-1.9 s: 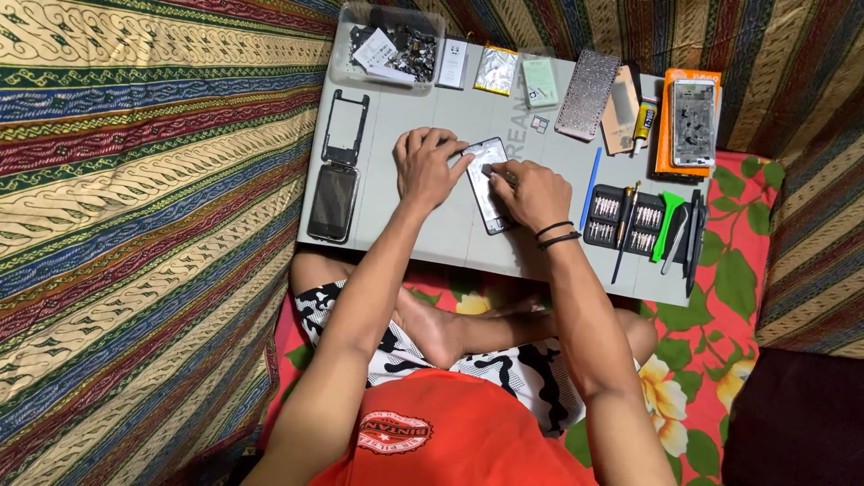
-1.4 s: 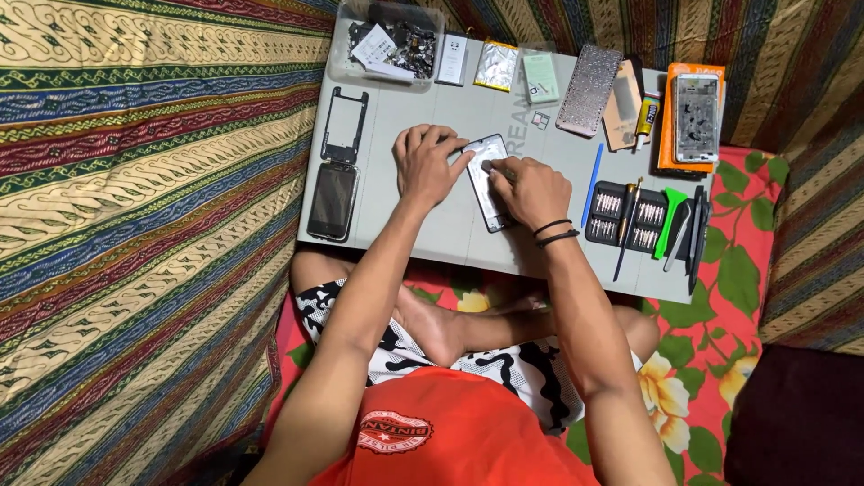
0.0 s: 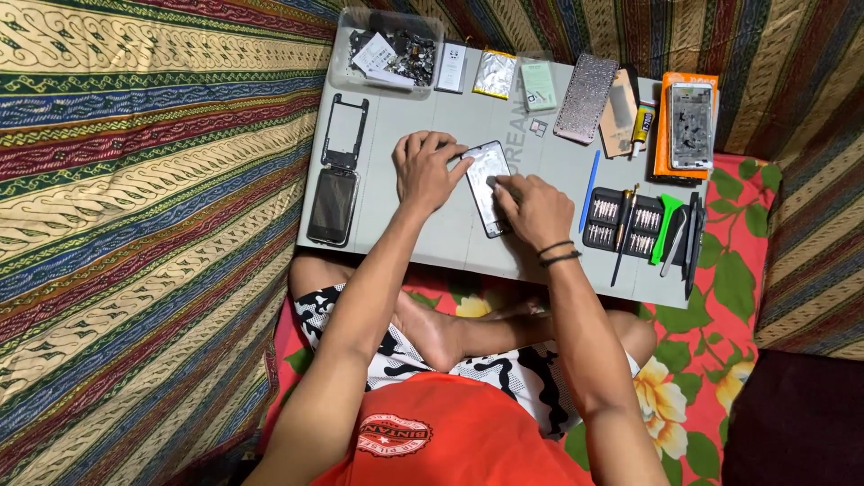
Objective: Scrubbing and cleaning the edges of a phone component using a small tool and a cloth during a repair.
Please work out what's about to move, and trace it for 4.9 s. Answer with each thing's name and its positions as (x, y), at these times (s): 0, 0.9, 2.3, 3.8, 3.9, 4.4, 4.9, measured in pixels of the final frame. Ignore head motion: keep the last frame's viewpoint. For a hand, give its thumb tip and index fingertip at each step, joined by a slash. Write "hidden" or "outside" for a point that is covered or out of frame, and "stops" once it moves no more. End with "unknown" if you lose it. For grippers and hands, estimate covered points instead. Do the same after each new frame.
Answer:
small metal scraper tool: (494, 184) (481, 183) (478, 182) (486, 174) (485, 169) (488, 172) (494, 160)
right hand: (499, 192)/(501, 184) (488, 193)/(489, 185) (487, 189)/(488, 183) (492, 183)/(494, 177) (493, 177)/(493, 170) (495, 182)/(498, 175) (499, 168)/(502, 160)

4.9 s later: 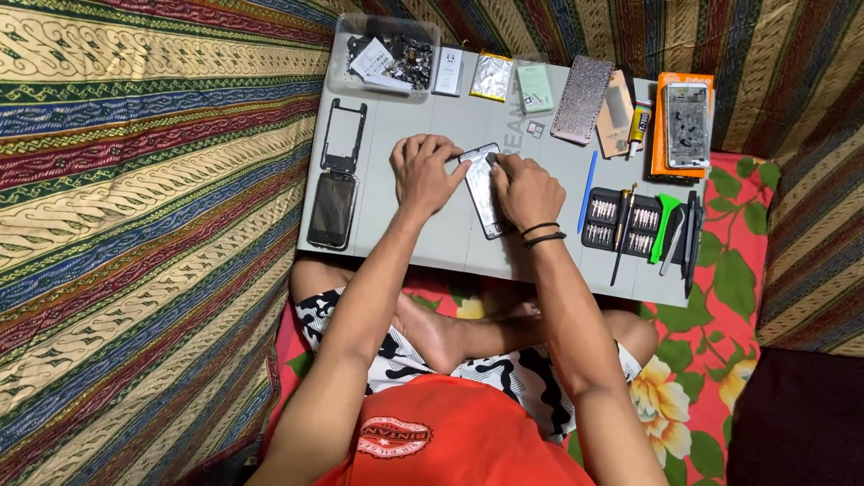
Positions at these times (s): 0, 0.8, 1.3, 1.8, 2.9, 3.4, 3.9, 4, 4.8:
small metal scraper tool: (493, 161) (519, 172) (518, 188) stops
left hand: (467, 162)/(459, 155) (465, 161)/(460, 156) (489, 203)/(483, 154) (484, 220)/(490, 190) (477, 188)/(478, 144) (495, 228)/(475, 186) (491, 225)/(470, 183) (491, 225)/(470, 184) (377, 62)/(376, 58)
right hand: (498, 169)/(501, 161) (513, 175)/(524, 164) (523, 200)/(523, 187) stops

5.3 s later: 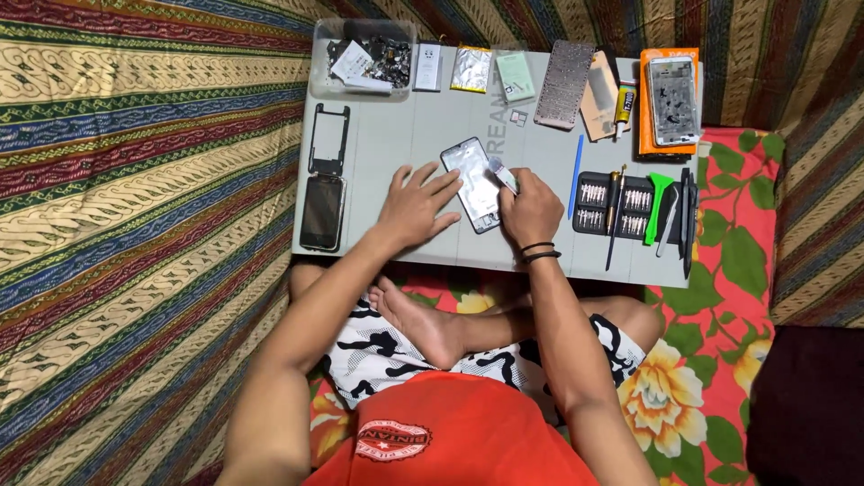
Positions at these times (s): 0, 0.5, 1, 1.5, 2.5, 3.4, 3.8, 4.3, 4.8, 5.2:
small metal scraper tool: (505, 177) (504, 178) (517, 174) (522, 176) (493, 179) (493, 180) (518, 190) (530, 182) (533, 182) (492, 193)
left hand: (459, 213)/(459, 183) (457, 216)/(472, 204) (421, 164)/(421, 155) (464, 172)/(460, 141) (494, 215)/(486, 192) (486, 202)/(483, 188) (497, 183)/(494, 164) (392, 88)/(397, 83) (417, 145)/(417, 130) (462, 221)/(437, 176)
right hand: (510, 186)/(510, 178) (507, 186)/(509, 178) (516, 182)/(516, 176) (520, 180)/(518, 176) (499, 185)/(495, 171) (495, 190)/(493, 168) (510, 190)/(499, 172) (524, 179)/(515, 178) (526, 181)/(516, 176) (481, 195)/(501, 182)

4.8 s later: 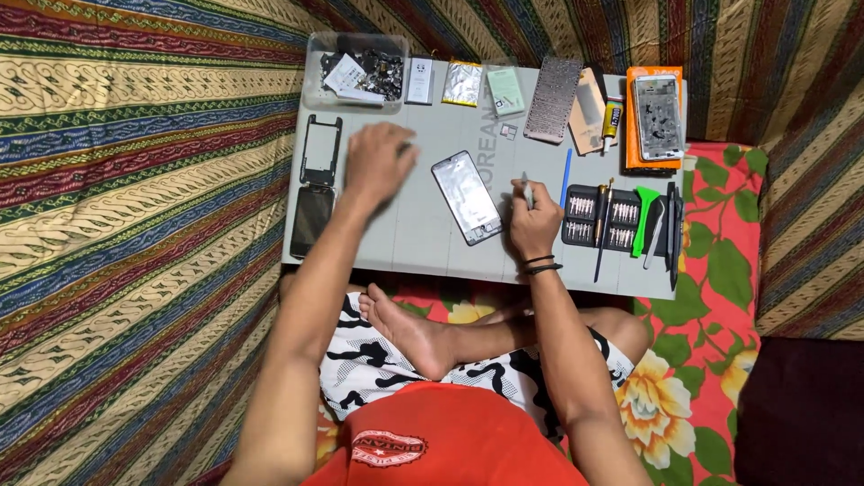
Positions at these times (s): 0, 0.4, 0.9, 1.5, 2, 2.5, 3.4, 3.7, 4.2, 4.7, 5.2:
phone frame with silver inner plate: (466, 197) (466, 197) (465, 191) (506, 179) (554, 181) (562, 184) (554, 185) (556, 184) (549, 186) stops
small metal scraper tool: (528, 192) (488, 202) (482, 195) (516, 202) (553, 216) (556, 219) (550, 219) (552, 220) (547, 220) stops
left hand: (414, 153)/(413, 138) (458, 229)/(433, 184) (408, 180)/(403, 157) (492, 315)/(502, 271) (496, 215)/(475, 169) (477, 191)/(450, 152) (463, 279)/(461, 229) (465, 207)/(464, 161) (440, 243)/(397, 202) (432, 151)/(386, 127) (446, 171)/(402, 133)
right hand: (520, 190)/(511, 185) (476, 203)/(496, 191) (470, 204)/(490, 185) (504, 209)/(528, 174) (532, 210)/(570, 181) (541, 209)/(577, 184) (535, 216)/(570, 186) (537, 215)/(571, 186) (530, 218)/(565, 187) stops

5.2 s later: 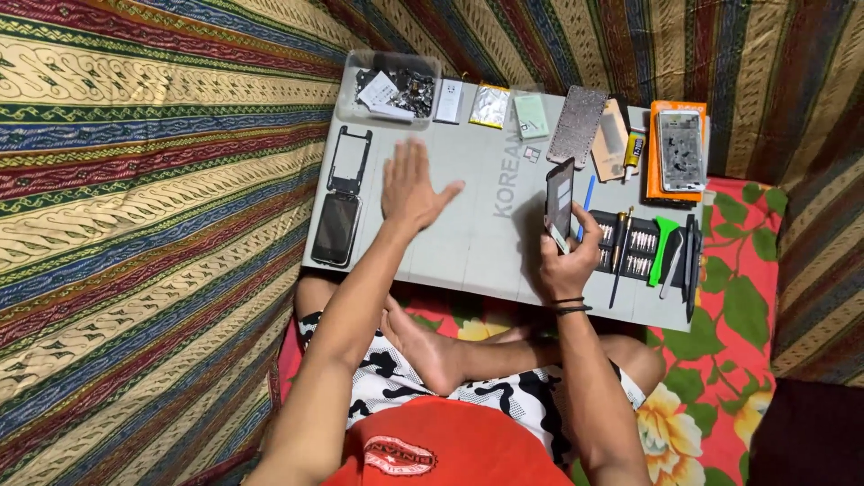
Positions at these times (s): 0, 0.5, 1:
left hand: (462, 185)/(422, 146) (481, 197)/(441, 156) (484, 177)/(456, 135)

